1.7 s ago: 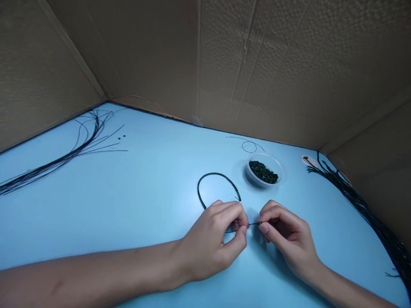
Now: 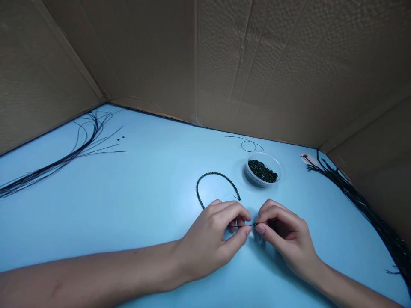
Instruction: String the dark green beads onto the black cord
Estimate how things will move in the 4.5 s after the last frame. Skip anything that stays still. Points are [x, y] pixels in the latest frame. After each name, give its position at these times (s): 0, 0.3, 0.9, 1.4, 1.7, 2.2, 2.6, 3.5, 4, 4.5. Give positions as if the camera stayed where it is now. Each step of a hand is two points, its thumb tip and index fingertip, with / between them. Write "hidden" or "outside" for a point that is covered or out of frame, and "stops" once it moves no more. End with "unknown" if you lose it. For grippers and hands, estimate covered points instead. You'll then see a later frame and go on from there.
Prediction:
black cord strung with dark green beads: [197, 190] [198, 191] [207, 199] [215, 201] [218, 200] [216, 202] [211, 201] stops
left hand: [248, 228]/[250, 231] [246, 229]/[248, 236] [247, 231]/[248, 237] [246, 232]/[246, 238] [243, 233]/[244, 238] [241, 231]/[249, 230] [231, 230]/[252, 232] [238, 225]/[250, 230] [232, 227]/[251, 229] [231, 228]/[249, 233]
right hand: [257, 224]/[257, 231] [259, 225]/[261, 233] [256, 228]/[255, 232] [260, 227]/[262, 227] [262, 221]/[265, 228] [255, 228]/[258, 232] [259, 224]/[260, 230] [263, 219]/[265, 224] stops

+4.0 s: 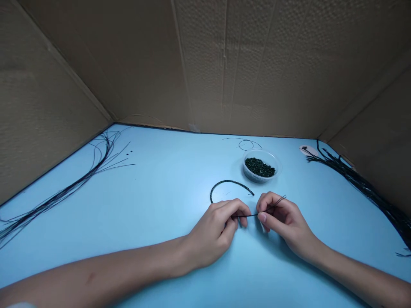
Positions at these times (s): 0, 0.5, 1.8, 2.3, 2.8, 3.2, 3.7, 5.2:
left hand: [232, 221]/[250, 221] [231, 222]/[248, 224] [238, 222]/[249, 224] [237, 221]/[248, 224] [238, 222]/[248, 224] [239, 223]/[248, 224] [243, 223]/[250, 225] [244, 223]/[249, 227]

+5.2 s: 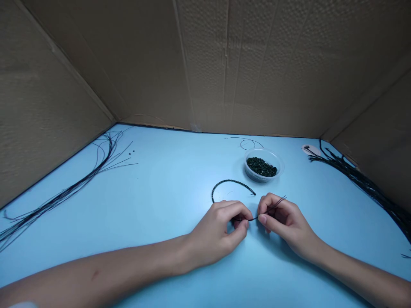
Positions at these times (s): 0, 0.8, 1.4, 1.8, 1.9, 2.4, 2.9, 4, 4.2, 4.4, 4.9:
right hand: [258, 214]/[261, 219] [260, 210]/[264, 216] [258, 216]/[262, 217] [255, 216]/[260, 222] [255, 217]/[261, 224] [255, 221]/[270, 234] stops

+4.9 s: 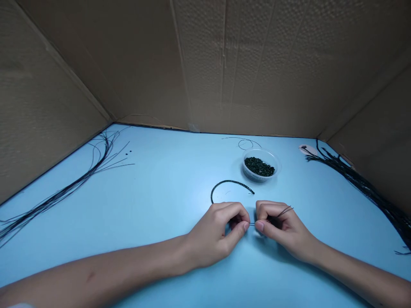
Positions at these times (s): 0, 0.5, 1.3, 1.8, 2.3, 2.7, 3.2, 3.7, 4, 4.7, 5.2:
black cord strung with dark green beads: [211, 198] [212, 198] [211, 198] [212, 198] [213, 198] [210, 196] [208, 182] [204, 179] [207, 176] [201, 187] [198, 190]
left hand: [247, 224]/[247, 231] [247, 224]/[247, 231] [247, 224]/[247, 232] [247, 225]/[247, 232] [247, 225]/[246, 232] [240, 219]/[237, 228] [228, 206]/[229, 213] [221, 204]/[227, 208] [226, 204]/[231, 205] [247, 227]/[248, 233] [246, 232]/[247, 238]
right hand: [253, 221]/[270, 235] [253, 221]/[270, 235] [251, 224]/[263, 232] [251, 224]/[273, 237] [254, 222]/[277, 235] [273, 209]/[288, 225] [268, 205]/[280, 223] [265, 209]/[267, 221] [265, 207]/[265, 218] [255, 228]/[255, 236] [258, 227]/[259, 226]

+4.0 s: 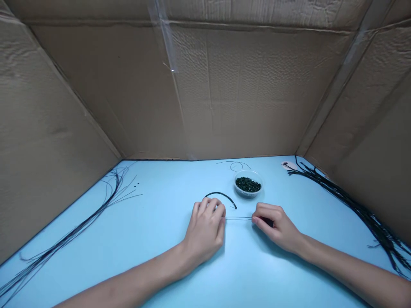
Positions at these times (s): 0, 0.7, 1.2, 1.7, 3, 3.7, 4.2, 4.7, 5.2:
black cord strung with dark green beads: [205, 197] [201, 207] [198, 210] stops
dark green bead: hidden hidden hidden hidden hidden hidden [246, 222] [248, 226] [246, 233]
left hand: [223, 220]/[227, 220] [240, 236]/[242, 242] [240, 241]/[241, 247] [240, 245]/[241, 249] [240, 244]/[242, 247] [239, 243]/[240, 247] [240, 243]/[242, 247] [237, 239]/[239, 245] [236, 236]/[236, 242]
right hand: [254, 218]/[256, 228] [248, 237]/[249, 246] [249, 235]/[251, 236] [253, 177]/[250, 179] [250, 181]/[250, 177] [253, 204]/[254, 209] [248, 223]/[249, 227] [249, 226]/[249, 231] [247, 230]/[247, 236]

